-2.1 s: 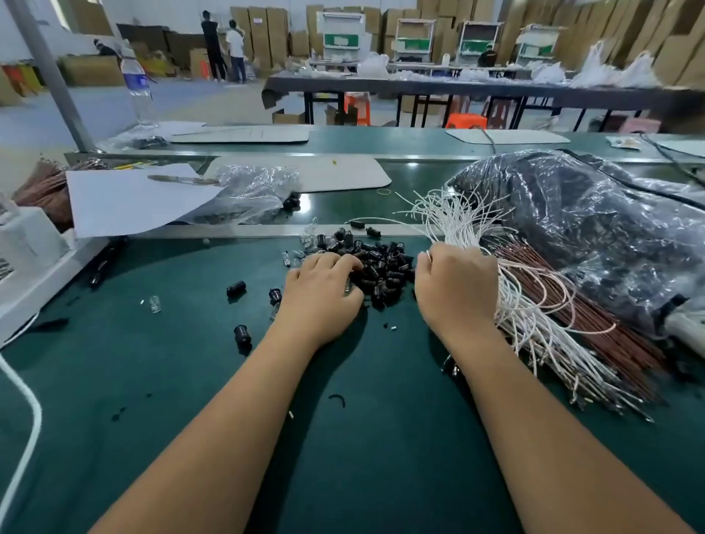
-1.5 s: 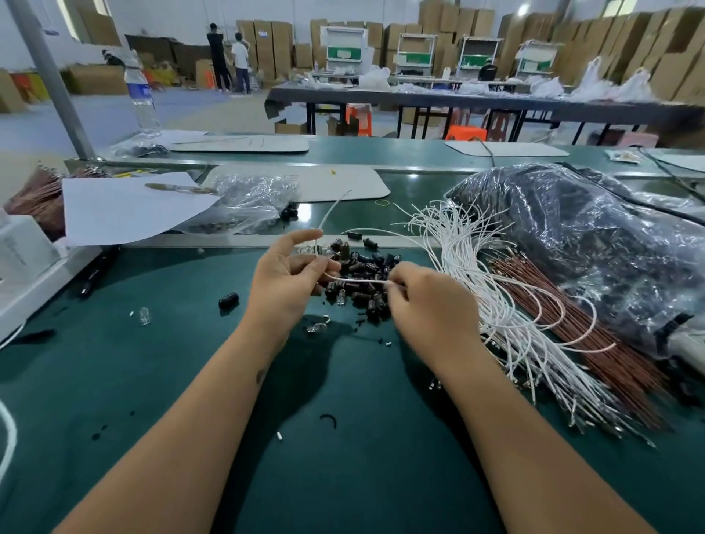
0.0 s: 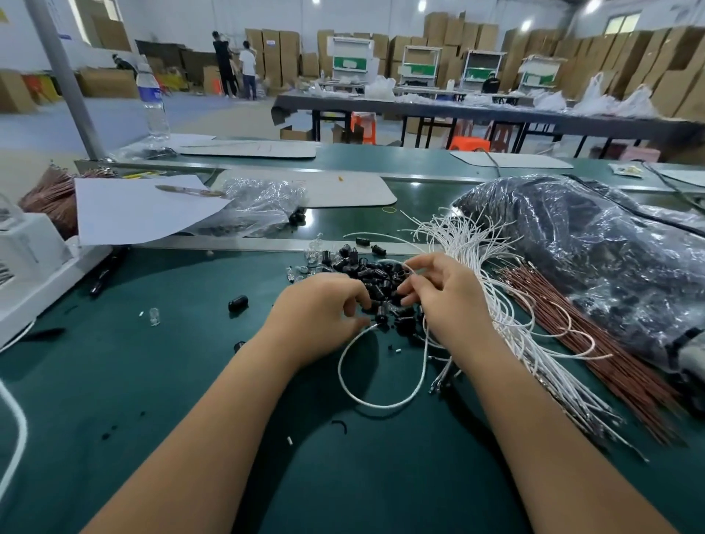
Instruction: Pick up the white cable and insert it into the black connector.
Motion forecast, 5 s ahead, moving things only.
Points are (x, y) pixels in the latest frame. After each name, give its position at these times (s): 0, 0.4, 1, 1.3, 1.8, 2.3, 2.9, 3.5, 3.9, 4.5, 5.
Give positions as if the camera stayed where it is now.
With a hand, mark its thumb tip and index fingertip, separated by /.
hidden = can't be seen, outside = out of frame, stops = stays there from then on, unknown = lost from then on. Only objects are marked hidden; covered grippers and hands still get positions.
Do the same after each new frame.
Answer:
white cable: (397, 404) (404, 400) (409, 398) (392, 374) (437, 274) (364, 274) (384, 274) (387, 270) (380, 281) (378, 278) (377, 289)
left hand: (370, 313)/(370, 305) (385, 304)/(370, 288) (336, 253)/(340, 255) (348, 295)/(335, 309) (369, 286)/(381, 305) (352, 267)/(351, 274) (355, 276)/(343, 291) (353, 290)/(358, 277) (350, 290)/(357, 274) (344, 287)/(355, 272) (354, 285)/(357, 282)
right hand: (416, 275)/(405, 266) (416, 274)/(401, 269) (393, 275)/(396, 290) (406, 265)/(408, 283) (547, 239)/(538, 241) (393, 286)/(372, 264) (421, 283)/(406, 282) (408, 276)/(396, 267) (400, 286)/(383, 277) (396, 281)/(383, 278) (382, 295)/(370, 275)

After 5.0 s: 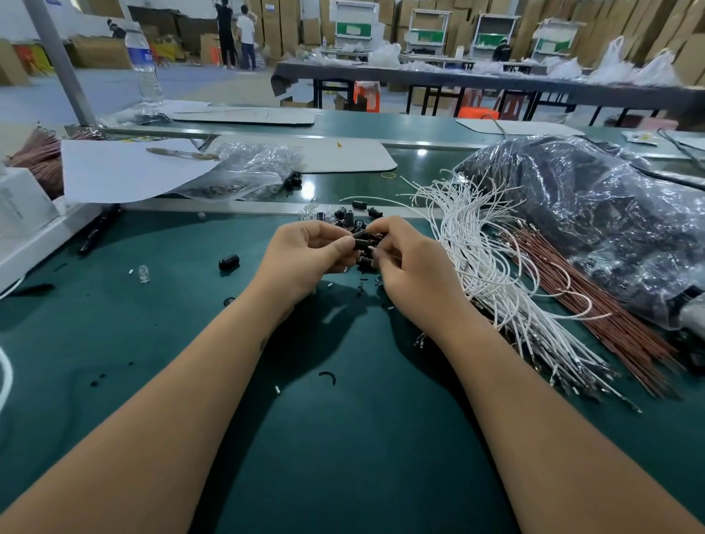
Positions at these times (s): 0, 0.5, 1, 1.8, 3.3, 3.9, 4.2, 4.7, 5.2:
white cable: (372, 247) (339, 222) (235, 274) (212, 290) (188, 295) (170, 298) (162, 307) stops
black connector: (361, 242) (405, 232) (376, 238) (376, 241) (335, 229) (355, 236) (355, 235) (365, 240) (363, 239)
left hand: (349, 242)/(352, 240) (289, 206)/(278, 225) (353, 232)/(358, 231) (332, 229)/(336, 234) (321, 227)/(325, 232) (339, 237)/(342, 237) (338, 235)/(342, 234) (348, 242)/(350, 239) (351, 238)/(350, 243)
right hand: (378, 252)/(366, 232) (407, 235)/(403, 226) (383, 242)/(376, 229) (381, 242)/(376, 235) (392, 231)/(388, 230) (380, 235)/(378, 232) stops

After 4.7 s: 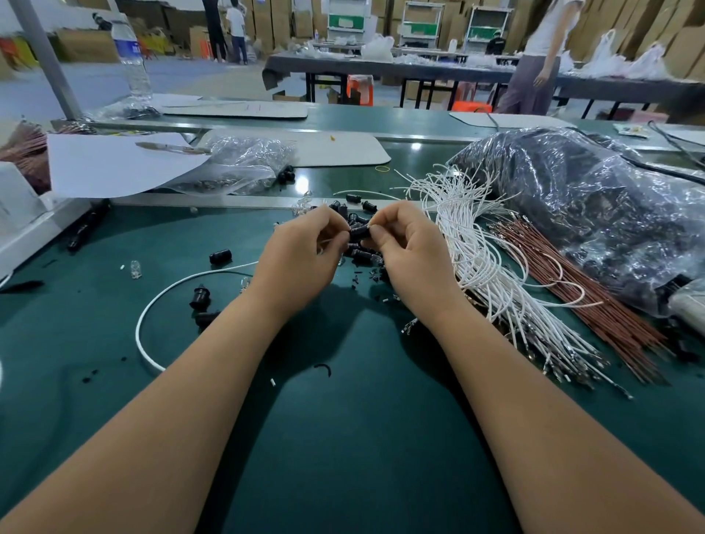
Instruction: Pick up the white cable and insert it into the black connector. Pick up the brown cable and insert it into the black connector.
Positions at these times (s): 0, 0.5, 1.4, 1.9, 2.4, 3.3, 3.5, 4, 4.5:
black connector: (359, 233) (357, 233) (358, 238) (365, 251) (364, 253) (350, 232) (321, 200) (360, 221) (342, 224)
brown cable: hidden hidden hidden hidden hidden (448, 186) (420, 199) (426, 212) (427, 215)
left hand: (342, 236)/(344, 234) (345, 232)/(344, 237) (347, 241)/(356, 237) (356, 248)/(358, 245) (352, 251)/(353, 253) (338, 235)/(341, 239) (315, 209)/(315, 208) (347, 226)/(349, 228) (330, 227)/(335, 232)
right hand: (374, 230)/(372, 230) (376, 227)/(372, 227) (364, 241)/(364, 232) (525, 216)/(504, 198) (526, 272)/(515, 271) (415, 192)/(415, 188) (431, 198)/(444, 189) (365, 228)/(364, 219) (396, 217)/(396, 209)

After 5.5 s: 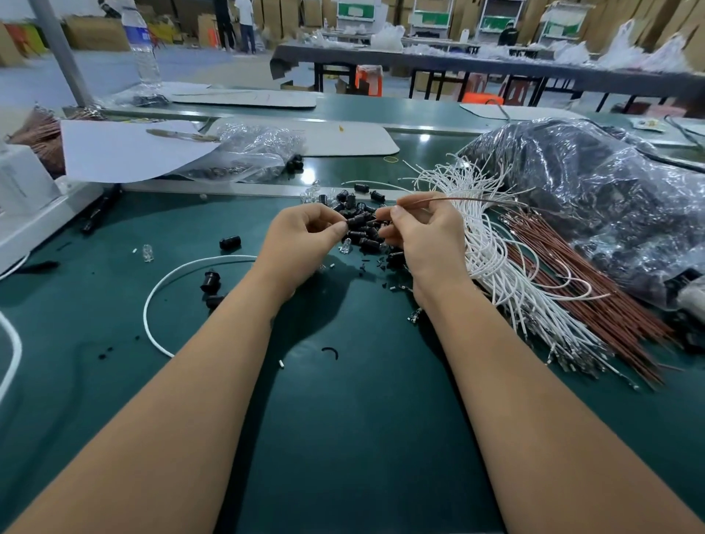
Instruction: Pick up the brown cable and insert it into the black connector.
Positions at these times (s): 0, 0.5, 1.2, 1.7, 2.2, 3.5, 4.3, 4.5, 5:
white cable: (155, 290) (164, 291) (166, 290) (181, 292) (174, 291) (177, 295) (154, 302) (153, 303) (161, 300)
black connector: (356, 221) (365, 217) (365, 214) (367, 216) (363, 214) (372, 213) (308, 177) (316, 188) (345, 206)
brown cable: (452, 198) (443, 205) (427, 208) (267, 260) (252, 255) (252, 271) (223, 279) (224, 280) (229, 280)
left hand: (344, 223)/(347, 226) (351, 220)/(356, 219) (348, 218)/(363, 210) (363, 224)/(365, 220) (346, 215)/(351, 214) (358, 218)/(360, 230) (300, 190)/(311, 196) (308, 196)/(314, 201) (332, 214)/(333, 218)
right hand: (396, 209)/(400, 202) (375, 212)/(373, 213) (373, 217)/(370, 208) (375, 215)/(374, 208) (402, 197)/(397, 204) (386, 209)/(380, 212) (369, 235)/(347, 219) (339, 252)/(330, 242) (342, 249)/(341, 243)

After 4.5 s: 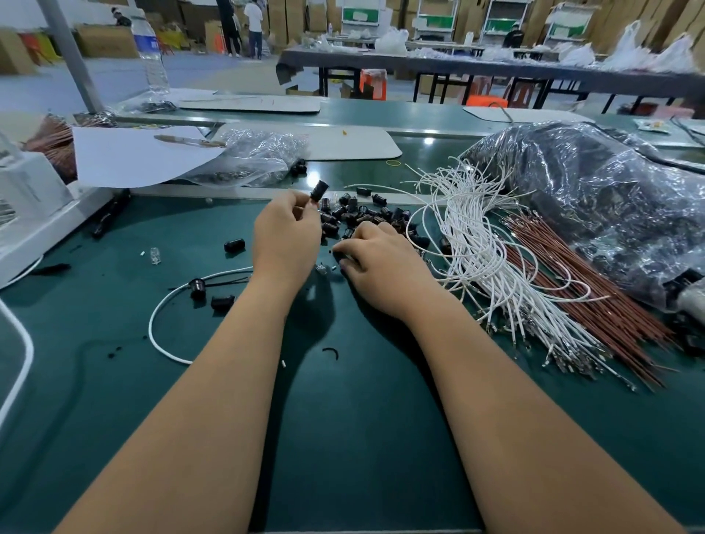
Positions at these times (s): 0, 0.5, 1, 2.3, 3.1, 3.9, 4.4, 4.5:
white cable: (161, 304) (169, 301) (182, 297) stops
black connector: (318, 192) (347, 209) (369, 220) (370, 219) (365, 236) (360, 241) (366, 230) (359, 220)
brown cable: (229, 282) (234, 282) (244, 276) (242, 274) stops
left hand: (310, 200)/(317, 205) (335, 217)/(335, 221) (361, 225)/(365, 231) (359, 224)/(362, 229) (352, 236)/(362, 239) (350, 244)/(360, 242) (356, 228)/(363, 232) (350, 224)/(357, 230)
right hand: (341, 254)/(333, 244) (344, 252)/(344, 245) (386, 199)/(403, 205) (393, 209)/(393, 209) (377, 226)/(379, 233) (372, 231)/(377, 240) (379, 213)/(379, 219) (393, 208)/(391, 210)

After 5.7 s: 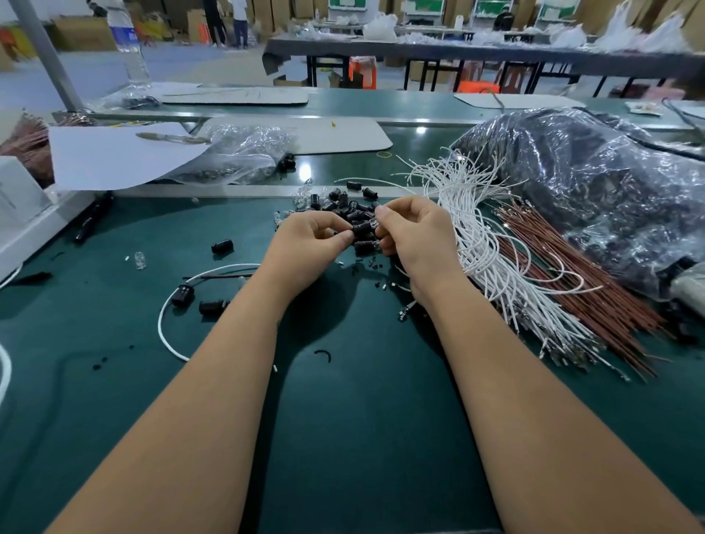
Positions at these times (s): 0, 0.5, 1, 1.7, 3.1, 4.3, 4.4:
black connector: (361, 229) (359, 223) (362, 226) (365, 225) (345, 212) (348, 209) (353, 216)
left hand: (353, 234)/(355, 240) (349, 226)/(354, 234) (348, 229)/(351, 234) (353, 228)/(355, 242) (333, 215)/(343, 223) (334, 219)/(345, 217) (339, 221)/(349, 223)
right hand: (378, 208)/(381, 215) (371, 209)/(374, 218) (372, 217)/(372, 223) (380, 210)/(379, 221) (404, 194)/(405, 200) (377, 201)/(376, 205) (376, 202)/(372, 206)

